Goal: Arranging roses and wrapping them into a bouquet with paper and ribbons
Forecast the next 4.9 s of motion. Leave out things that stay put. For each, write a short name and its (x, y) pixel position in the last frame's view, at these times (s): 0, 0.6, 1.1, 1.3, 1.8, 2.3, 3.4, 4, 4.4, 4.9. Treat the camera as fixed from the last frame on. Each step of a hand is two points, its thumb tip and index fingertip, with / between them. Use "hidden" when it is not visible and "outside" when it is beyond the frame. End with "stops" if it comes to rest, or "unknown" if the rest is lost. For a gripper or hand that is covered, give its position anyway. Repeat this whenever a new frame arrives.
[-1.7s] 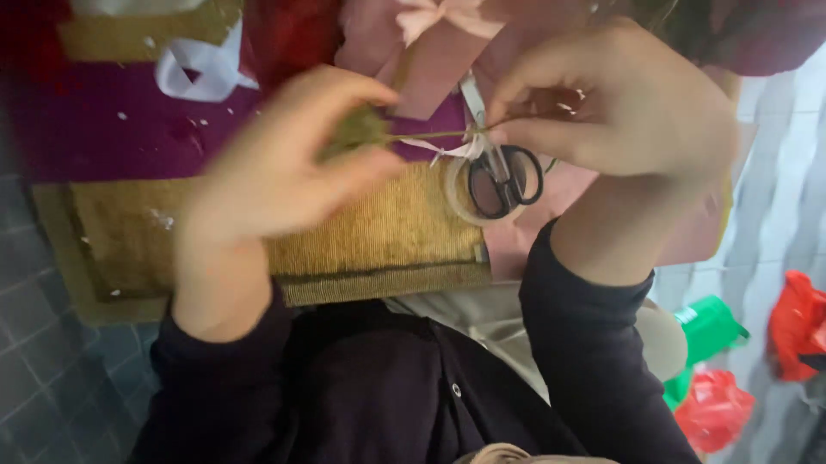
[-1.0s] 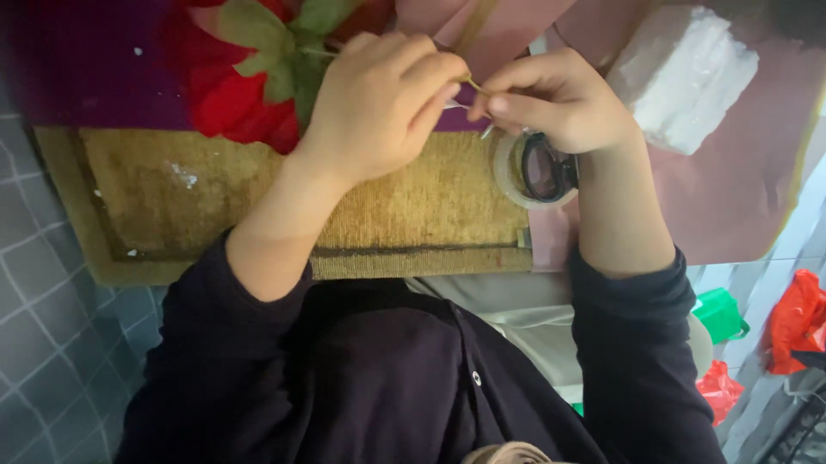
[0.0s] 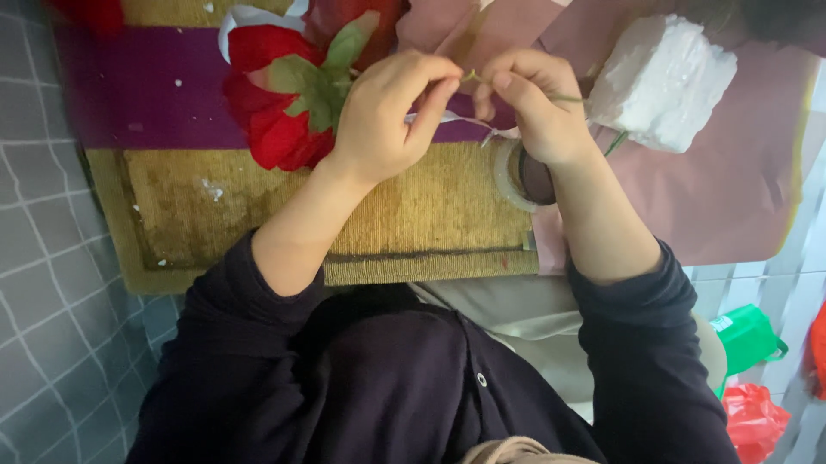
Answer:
red artificial rose with thin stem: (299, 93) (311, 101) (299, 98) (301, 104) (288, 109) (291, 101) (283, 105) (286, 105) (298, 109) (308, 112)
left hand: (452, 84)/(457, 79) (467, 110)/(467, 98) (473, 119)/(466, 108) (480, 127)/(460, 112) (453, 64)/(432, 77) (470, 84)/(450, 97) (454, 79)/(438, 84) (448, 73)/(433, 82) (463, 93)/(445, 99) (460, 94)/(449, 104)
right hand: (500, 81)/(477, 89) (507, 110)/(484, 123) (512, 103)/(502, 143) (533, 100)/(510, 145) (536, 34)/(532, 74) (521, 52)/(518, 75) (488, 65)/(499, 115) (556, 22)/(525, 66) (524, 59)/(526, 109) (539, 67)/(530, 105)

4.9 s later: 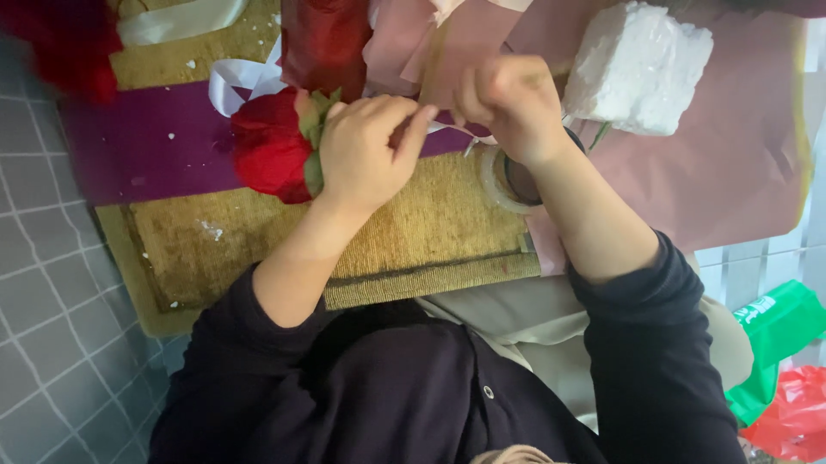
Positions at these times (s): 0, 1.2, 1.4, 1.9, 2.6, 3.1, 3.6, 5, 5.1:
red artificial rose with thin stem: (287, 144) (277, 143) (287, 149) (276, 145) (285, 148) (271, 158) (222, 130) (259, 163) (259, 165)
left hand: (429, 109)/(422, 119) (424, 101)/(415, 105) (434, 107)/(424, 116) (432, 123)/(429, 123) (434, 126)/(395, 167) (425, 130)/(411, 145) (418, 130)/(384, 153) (403, 130)/(378, 161) (402, 133)/(380, 163)
right hand: (499, 75)/(498, 112) (476, 88)/(456, 112) (478, 96)/(463, 108) (449, 128)/(462, 152) (431, 117)/(464, 163) (434, 100)/(438, 148) (467, 56)/(429, 146) (537, 27)/(466, 50) (517, 42)/(461, 52)

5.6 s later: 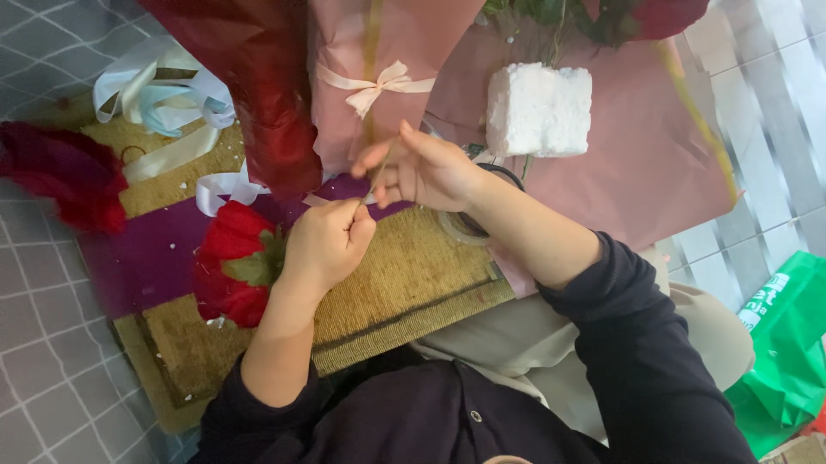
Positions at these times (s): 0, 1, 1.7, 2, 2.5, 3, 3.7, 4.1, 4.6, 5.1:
red artificial rose with thin stem: (245, 264) (258, 269) (246, 273) (241, 279) (227, 289) (247, 280) (243, 276) stops
left hand: (364, 213)/(348, 238) (388, 232)/(367, 253) (367, 208)/(362, 223) (366, 216)/(358, 231) (368, 227)/(356, 246) (383, 243)/(360, 258) (374, 201)/(367, 200) (371, 207)/(379, 208) (365, 202)/(375, 210) (357, 201)/(369, 212)
right hand: (409, 121)/(365, 156) (373, 146)/(400, 189) (393, 116)/(374, 174) (381, 130)/(371, 177) (369, 203)/(367, 181) (376, 201)/(369, 185) (377, 145)/(374, 150) (382, 139)/(377, 148) (368, 176)/(363, 173) (368, 198)/(368, 183)

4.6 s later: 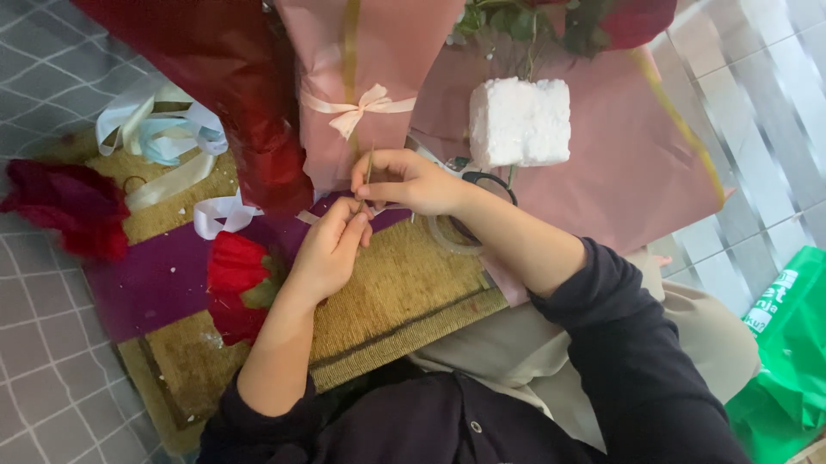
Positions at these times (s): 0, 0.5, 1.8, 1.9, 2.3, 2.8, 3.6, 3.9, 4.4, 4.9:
red artificial rose with thin stem: (245, 286) (243, 287) (247, 288) (248, 288) (245, 294) (243, 299) (245, 297) (239, 294) (175, 224) (143, 231)
left hand: (360, 214)/(370, 221) (353, 214)/(364, 224) (348, 215)/(358, 229) (348, 213)/(359, 226) (347, 212)/(357, 221) (342, 211)/(353, 221) (348, 216)/(358, 223) (346, 221)/(353, 220) (388, 229)/(376, 212) (199, 246)/(215, 199)
right hand: (361, 189)/(356, 186) (361, 210)/(360, 196) (351, 205)/(355, 197) (349, 205)/(351, 196) (350, 194)/(349, 194) (352, 197)/(358, 189) (355, 188)/(366, 180) (344, 213)/(364, 201) (358, 182)/(384, 207) (350, 219)/(390, 234)

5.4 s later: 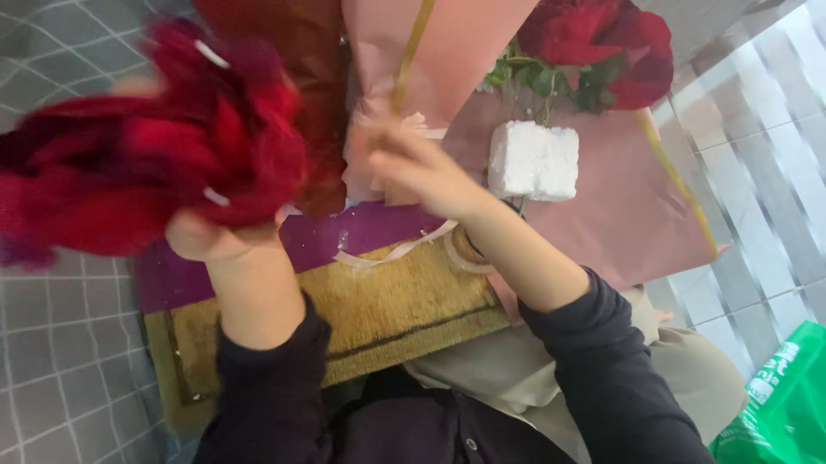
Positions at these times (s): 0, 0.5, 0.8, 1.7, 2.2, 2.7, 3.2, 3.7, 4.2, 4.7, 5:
red artificial rose with thin stem: (174, 155) (321, 196) (362, 196) (357, 247) (358, 242) (339, 221) (371, 257) (366, 230) (448, 267) (380, 172) (360, 186)
left hand: (180, 199)/(225, 119) (338, 130)/(318, 111) (413, 267)/(326, 84) (351, 356)/(300, 112) (433, 273)/(312, 101) (408, 233)/(361, 126) (414, 248)/(389, 235) (279, 259)/(211, 156) (385, 284)/(370, 204) (376, 227)/(342, 167) (383, 238)/(335, 165)
right hand: (380, 164)/(367, 148) (348, 269)/(332, 87) (396, 250)/(349, 131) (355, 297)/(335, 238) (353, 251)/(318, 183) (339, 299)/(280, 177) (356, 285)/(298, 164) (346, 301)/(325, 231) (422, 290)/(447, 255) (403, 154)/(395, 134) (355, 192)/(346, 162)

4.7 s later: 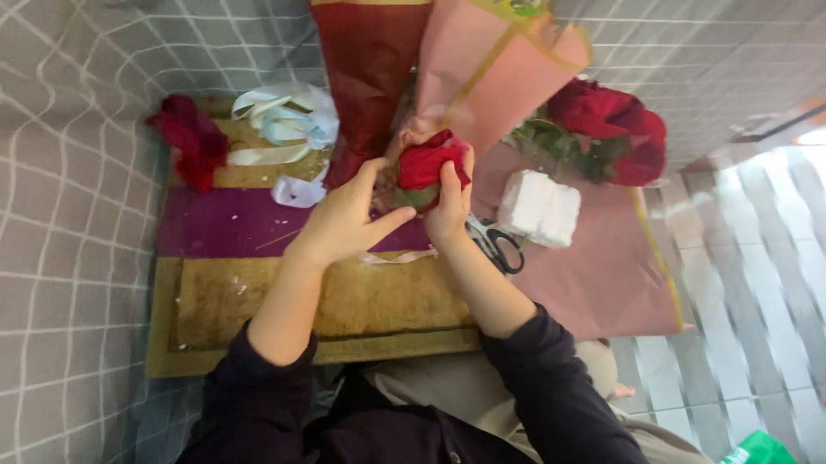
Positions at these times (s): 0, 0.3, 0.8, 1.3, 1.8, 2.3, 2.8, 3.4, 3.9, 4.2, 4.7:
red artificial rose with thin stem: (429, 170) (402, 183) (401, 183) (393, 179) (397, 186) (391, 174) (388, 177) (388, 180) (384, 177) (383, 184) (378, 181)
left hand: (414, 214)/(396, 161) (407, 235)/(382, 164) (406, 223)/(388, 154) (405, 217)/(384, 160) (398, 212)/(388, 166) (406, 205)/(365, 162) (403, 204)/(359, 171) (402, 200)/(359, 176) (391, 194)/(348, 175) (391, 196)/(350, 178) (386, 194)/(344, 181)
right hand: (452, 159)/(450, 142) (401, 184)/(397, 160) (382, 199)/(405, 169) (429, 199)/(434, 133) (452, 153)/(447, 157) (569, 135)/(568, 130) (463, 166)/(466, 159) (436, 165)/(432, 157) (447, 160)/(450, 144) (433, 175)/(433, 169) (499, 133)/(497, 130)

